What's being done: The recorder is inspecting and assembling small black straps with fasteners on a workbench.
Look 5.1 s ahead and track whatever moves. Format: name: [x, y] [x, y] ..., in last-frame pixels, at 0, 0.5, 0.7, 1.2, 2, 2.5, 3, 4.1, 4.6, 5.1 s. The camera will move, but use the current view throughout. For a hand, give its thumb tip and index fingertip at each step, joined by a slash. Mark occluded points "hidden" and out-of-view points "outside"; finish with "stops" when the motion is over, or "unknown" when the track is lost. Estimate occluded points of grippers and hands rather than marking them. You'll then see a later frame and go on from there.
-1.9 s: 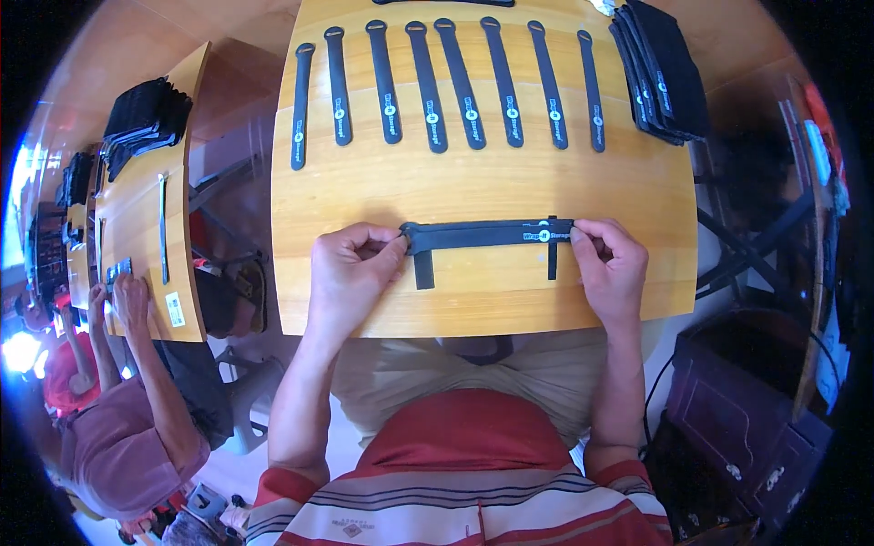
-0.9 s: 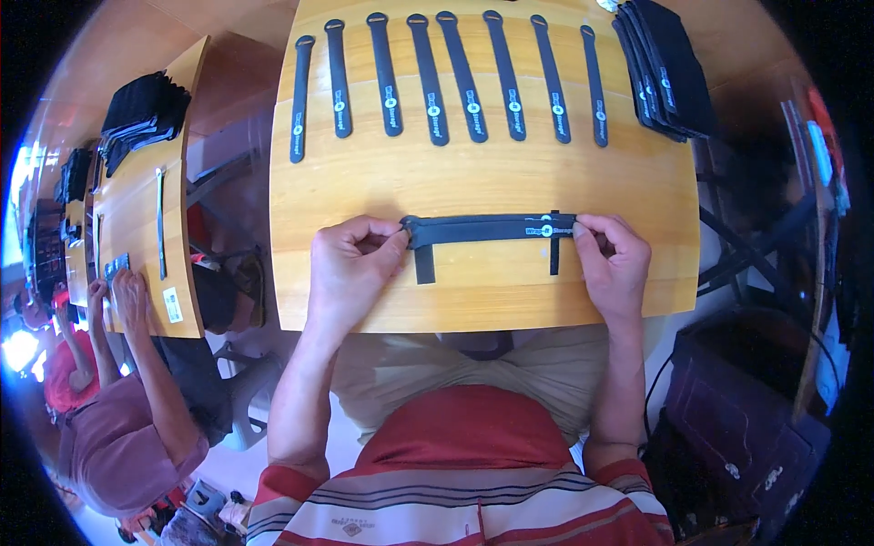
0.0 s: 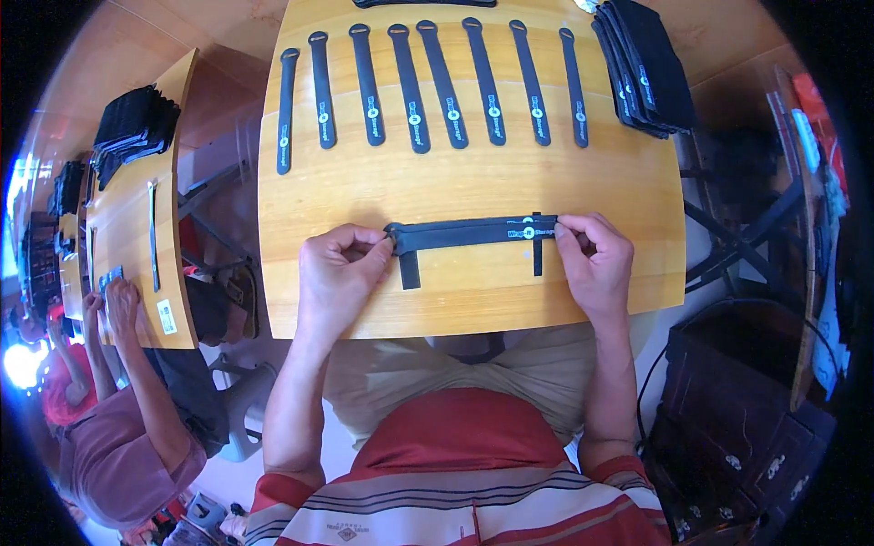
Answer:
black hook-and-loop strap with logo: [575, 87] [575, 87] [575, 87] [575, 87] [575, 87] [575, 87] [575, 87] [576, 82] [587, 96] [427, 350]
left hand: [387, 243]/[386, 246] [387, 243]/[386, 248] [388, 243]/[386, 247] [388, 240]/[388, 242] [384, 236]/[376, 237] [448, 261]/[425, 226] [456, 280]/[430, 226] [390, 274]/[373, 244] [390, 273]/[374, 246] [426, 338]/[433, 289]
right hand: [562, 228]/[563, 223] [561, 227]/[562, 223] [560, 228]/[560, 224] [562, 224]/[562, 221] [560, 221]/[559, 217] [558, 218]/[556, 214] [457, 262]/[460, 222] [556, 147]/[569, 143] [597, 143]/[599, 143] [533, 357]/[528, 348]

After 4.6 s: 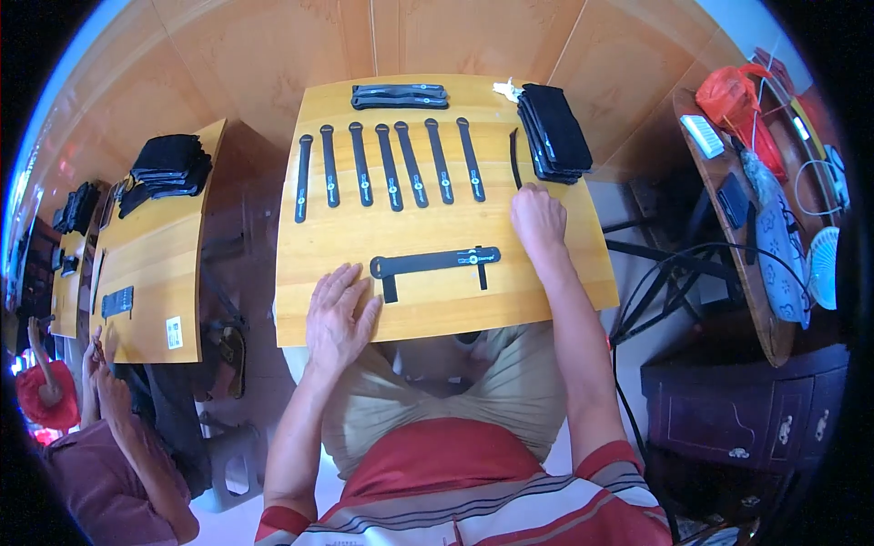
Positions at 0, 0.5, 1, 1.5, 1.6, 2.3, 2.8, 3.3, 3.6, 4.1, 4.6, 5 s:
black hook-and-loop strap with logo: [515, 167] [404, 335] [441, 309] [435, 276] stops
left hand: [374, 300]/[363, 279] [402, 314]/[406, 291] [376, 315]/[384, 326] [375, 282]/[377, 286] [373, 276]/[376, 280] [374, 276]/[374, 281] [372, 281]/[373, 284] stops
right hand: [524, 199]/[527, 199] [487, 342]/[478, 327] [509, 307]/[507, 293] [503, 272]/[502, 258] [502, 266]/[501, 254] stops

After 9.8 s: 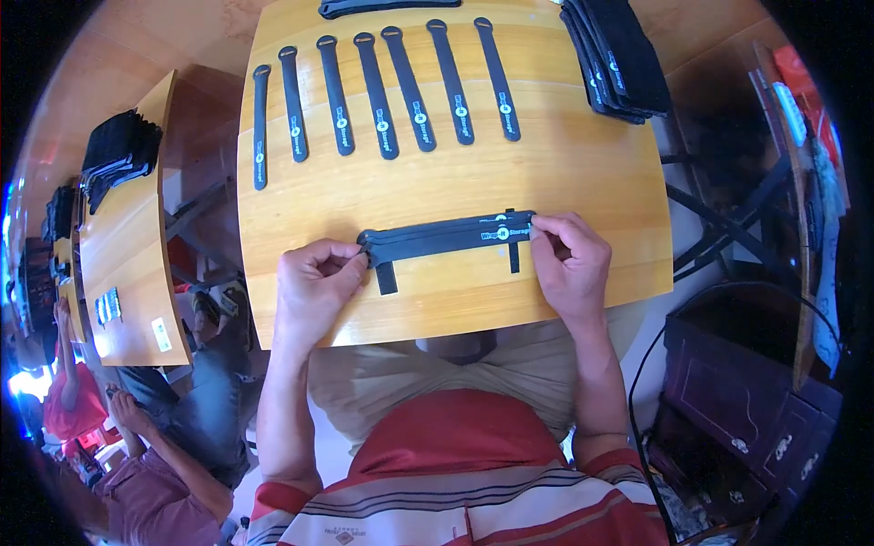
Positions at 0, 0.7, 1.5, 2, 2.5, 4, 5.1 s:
black hook-and-loop strap with logo: [498, 78] [498, 78] [498, 78] [498, 78] [498, 78] [566, 137] [520, 390]
left hand: [362, 258]/[362, 259] [364, 258]/[363, 257] [362, 253]/[355, 248] [413, 276]/[397, 239] [442, 291]/[424, 233] [399, 288]/[362, 233] [506, 352]/[524, 344]
right hand: [537, 231]/[536, 221] [538, 231]/[536, 222] [530, 231]/[532, 219] [531, 233]/[533, 222] [482, 261]/[490, 213] [568, 195]/[574, 192] [549, 409]/[557, 408]

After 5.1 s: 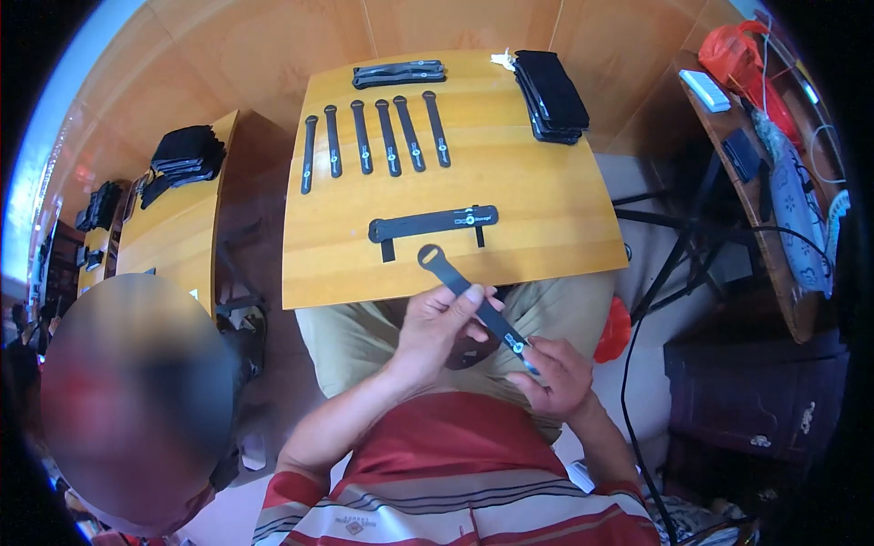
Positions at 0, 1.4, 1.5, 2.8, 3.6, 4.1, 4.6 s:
black hook-and-loop strap with logo: [482, 311] [431, 226] stops
left hand: [471, 289]/[488, 291] [375, 242]/[377, 242] [375, 242]/[376, 243] [376, 243]/[376, 246] [373, 250]/[374, 250] stops
right hand: [522, 363]/[526, 353] [500, 221]/[497, 213] [501, 222]/[497, 214] stops

